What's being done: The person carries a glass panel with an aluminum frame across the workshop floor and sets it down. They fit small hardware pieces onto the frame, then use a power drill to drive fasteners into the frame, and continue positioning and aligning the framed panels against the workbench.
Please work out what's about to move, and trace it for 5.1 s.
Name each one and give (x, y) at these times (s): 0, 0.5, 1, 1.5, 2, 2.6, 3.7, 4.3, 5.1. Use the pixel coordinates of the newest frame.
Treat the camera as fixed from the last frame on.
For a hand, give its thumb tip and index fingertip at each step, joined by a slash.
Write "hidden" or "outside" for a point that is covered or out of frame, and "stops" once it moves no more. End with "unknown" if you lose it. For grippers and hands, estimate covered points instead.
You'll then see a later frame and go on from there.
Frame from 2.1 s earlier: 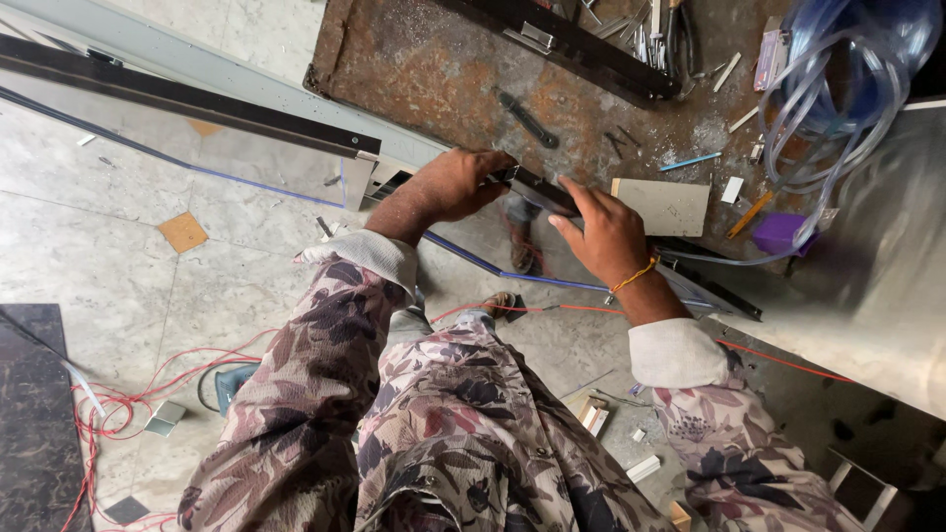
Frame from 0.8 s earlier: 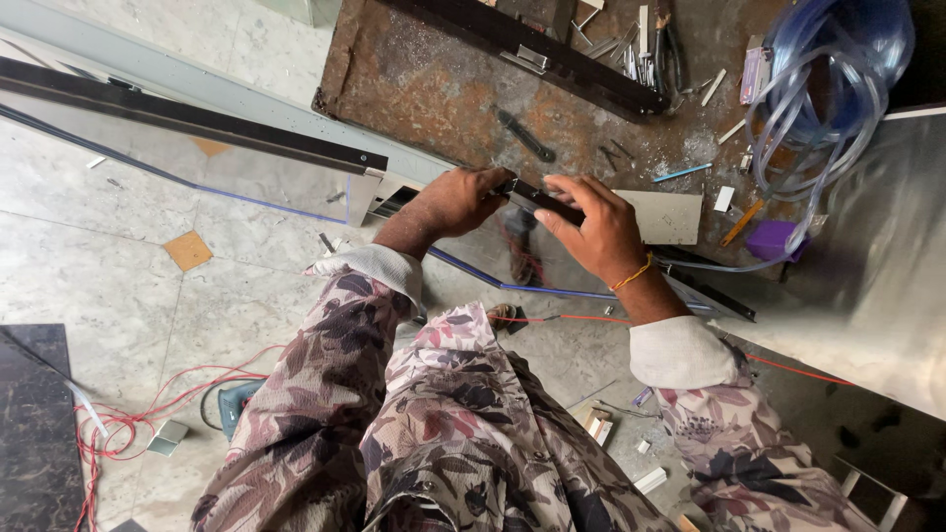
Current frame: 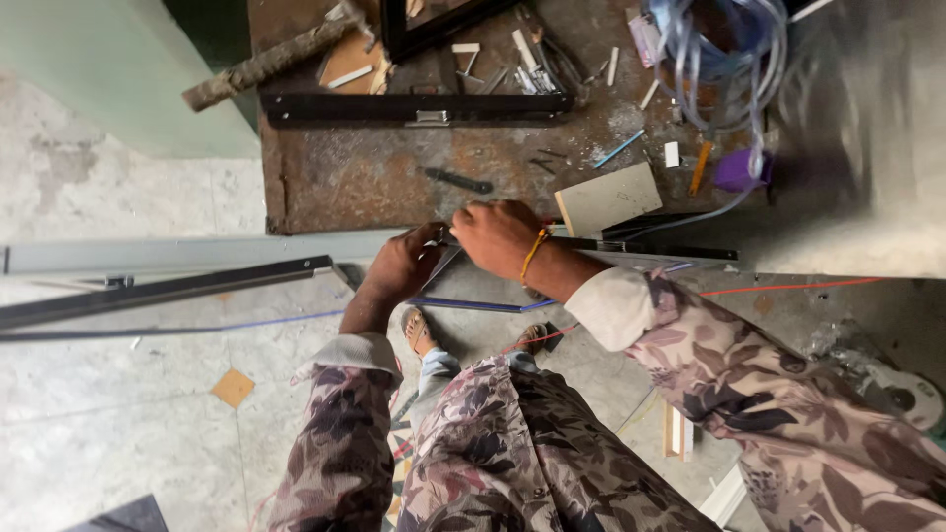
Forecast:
dark aluminum-framed glass panel: (550, 269) (560, 274) (523, 273) (526, 272) (553, 277) stops
teal corded power drill: (327, 507) (327, 507) (327, 507) (327, 507) (327, 507) (327, 507) (327, 507) (327, 507) (345, 518)
left hand: (440, 252)/(442, 229) (408, 250)/(410, 230) (384, 242)/(376, 203) (485, 356)/(472, 337) (540, 429)/(522, 413) (570, 450)/(551, 442) outside outside outside
right hand: (451, 234)/(468, 228) (575, 322)/(587, 318) (612, 451)/(611, 455) (706, 383)/(699, 384) (721, 380)/(710, 383) (717, 351)/(708, 352) (600, 393)/(592, 389) (476, 450)/(472, 442) outside/(366, 520)

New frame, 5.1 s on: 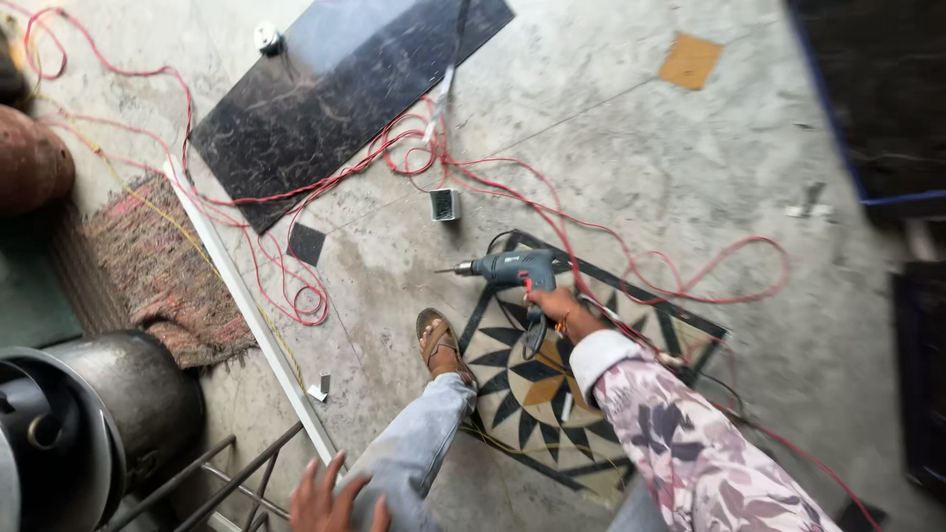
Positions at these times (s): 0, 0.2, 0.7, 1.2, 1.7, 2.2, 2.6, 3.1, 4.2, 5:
teal corded power drill: (514, 270) (596, 348) hidden hidden hidden hidden hidden hidden hidden hidden
left hand: (379, 499)/(362, 477) (421, 463)/(408, 439) unknown
right hand: (521, 292)/(533, 304) (625, 403)/(626, 397) outside outside unknown

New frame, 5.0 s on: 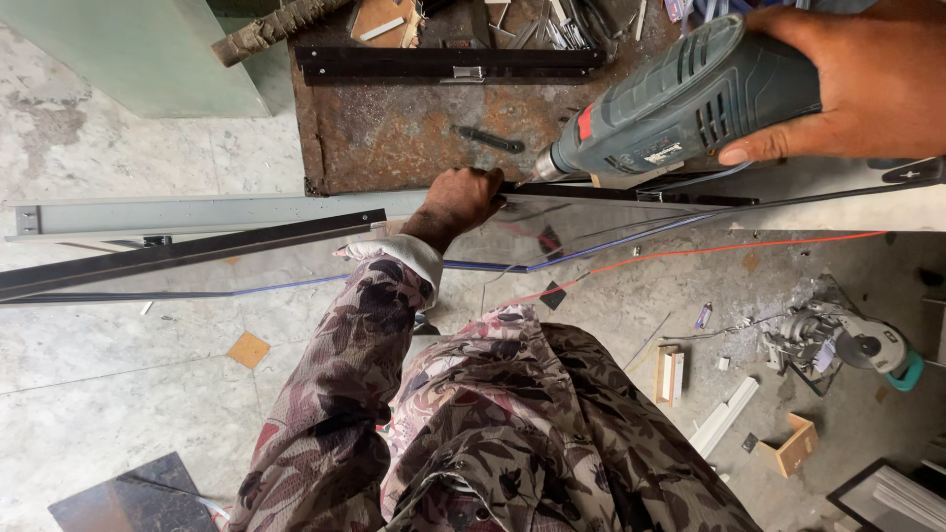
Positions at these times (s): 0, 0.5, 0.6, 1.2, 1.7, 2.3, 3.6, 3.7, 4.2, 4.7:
dark aluminum-framed glass panel: (584, 226) (586, 226) (586, 226) (573, 228) (556, 227) (553, 215) (566, 294) (566, 299) (563, 309) (529, 298)
teal corded power drill: (683, 106) (677, 116) (674, 118) (718, 135) (891, 357) (741, 197) (696, 128) stops
small dark screw: hidden hidden hidden hidden hidden (576, 111) (576, 111) (576, 111) (588, 108) (773, 291)
left hand: (505, 205)/(492, 188) (504, 206)/(492, 187) (505, 206)/(492, 187) (493, 204)/(482, 187) (465, 208)/(459, 190) (533, 213)/(519, 186) (578, 306)/(578, 295) (580, 314)/(578, 301) (585, 331)/(585, 320) (627, 316)/(625, 300)
right hand: (738, 164)/(754, 37) (729, 168)/(731, 41) (723, 169)/(713, 43) (768, 183)/(766, 77) (880, 406)/(851, 387) (745, 224)/(727, 220) (667, 154)/(672, 148) (628, 142)/(628, 130) (583, 109)/(588, 107) (774, 303)/(766, 292)

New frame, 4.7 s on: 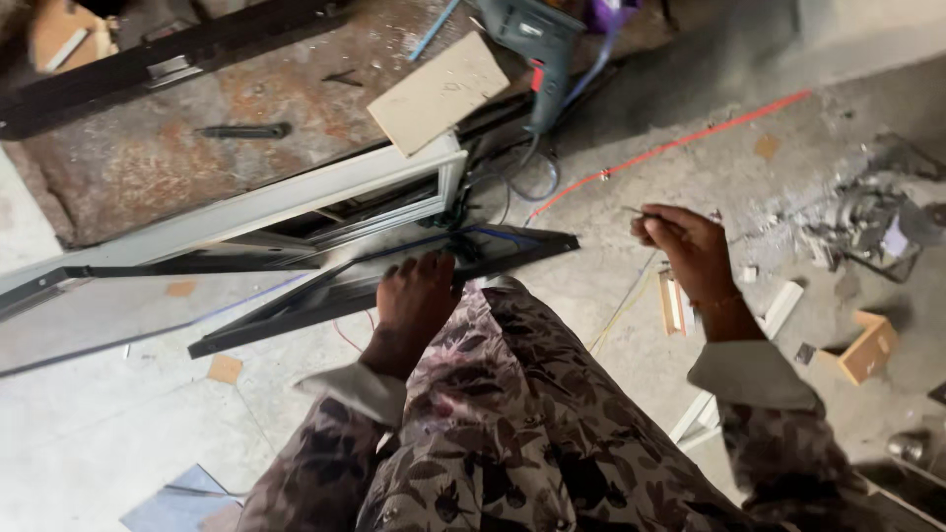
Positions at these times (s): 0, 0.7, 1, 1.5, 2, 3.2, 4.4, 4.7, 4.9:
dark aluminum-framed glass panel: (377, 281) (393, 263) (385, 270) (390, 277) (403, 281) (534, 236) stops
small dark screw: (633, 211) (588, 218) (569, 221) (559, 237) hidden hidden hidden hidden hidden
left hand: (456, 284)/(446, 267) (527, 229)/(517, 209) (530, 225)/(516, 211) (530, 228)/(519, 209) (544, 219)/(541, 210) (542, 285)/(551, 278) stops
right hand: (648, 224)/(642, 210) (584, 219)/(595, 210) (568, 220)/(575, 212) (559, 223)/(563, 219) (570, 216)/(564, 206) (546, 294)/(552, 264) (544, 288)/(548, 256) (544, 286)/(553, 267) (543, 293)/(553, 273)

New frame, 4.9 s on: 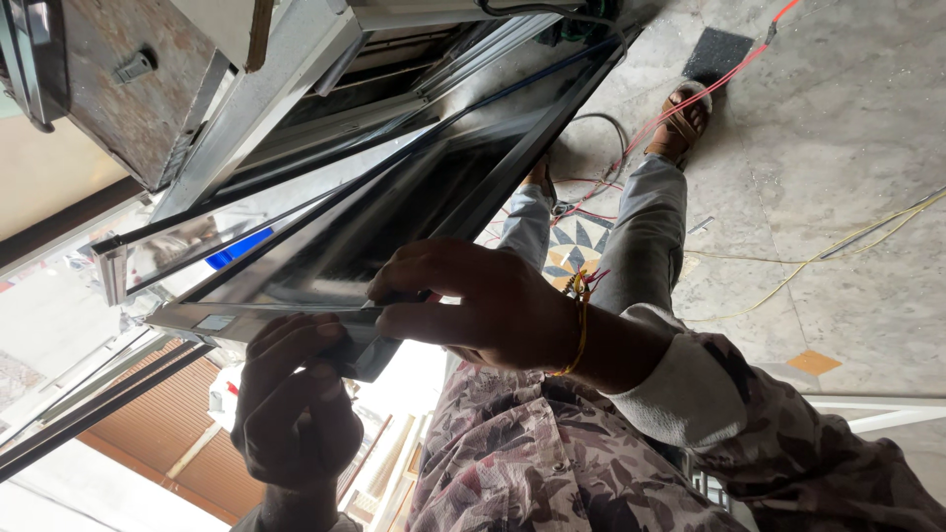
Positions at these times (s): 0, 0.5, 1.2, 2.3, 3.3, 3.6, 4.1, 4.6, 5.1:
left hand: (329, 362)/(309, 366) (328, 365)/(310, 364) (315, 356)/(301, 354) (314, 354)/(301, 351) (348, 335)/(307, 348) (339, 338)/(306, 354) stops
right hand: (412, 330)/(388, 323) (408, 329)/(386, 323) (402, 321)/(378, 315) (379, 316)/(368, 287) (373, 316)/(365, 290) (370, 318)/(365, 289) (378, 316)/(370, 284) (378, 300)/(382, 276) (380, 287)/(383, 271)

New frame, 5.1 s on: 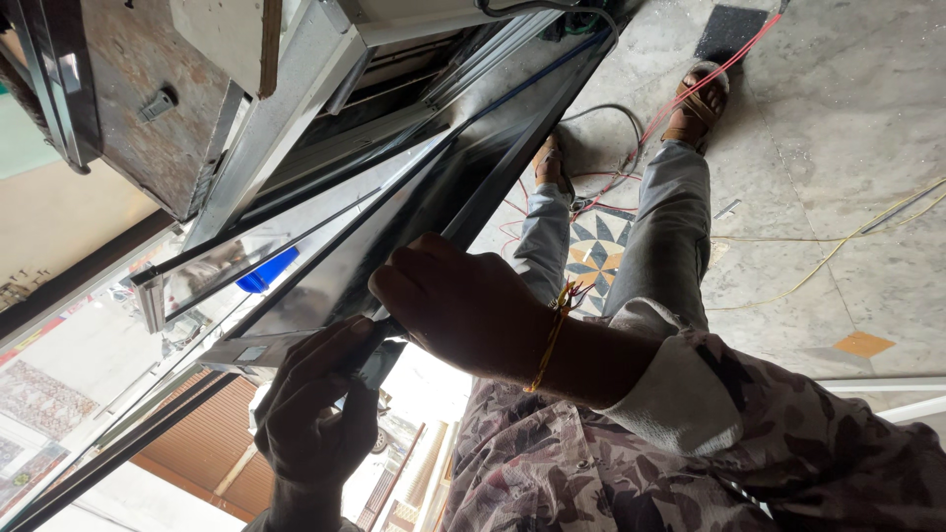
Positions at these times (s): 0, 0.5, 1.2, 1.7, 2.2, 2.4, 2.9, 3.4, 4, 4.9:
dark aluminum-framed glass panel: (417, 214) (409, 220) (401, 229) (294, 311) (288, 336) (286, 337) (280, 336) (276, 336) (272, 338) (285, 320)
left hand: (356, 358)/(332, 370) (370, 358)/(336, 367) (358, 365)/(349, 362) (395, 308)/(369, 302) (406, 288)/(383, 282) (411, 283)/(387, 275) (413, 274)/(386, 265) (410, 274)/(385, 267) (415, 270)/(386, 262) (413, 256)/(384, 244)
right hand: (395, 304)/(396, 289) (402, 316)/(393, 291) (407, 315)/(392, 283) (430, 283)/(394, 257) (438, 271)/(414, 218) (440, 264)/(437, 235) (440, 247)/(442, 233) (440, 248)/(442, 229) (433, 250)/(437, 240) (448, 223)/(451, 207)

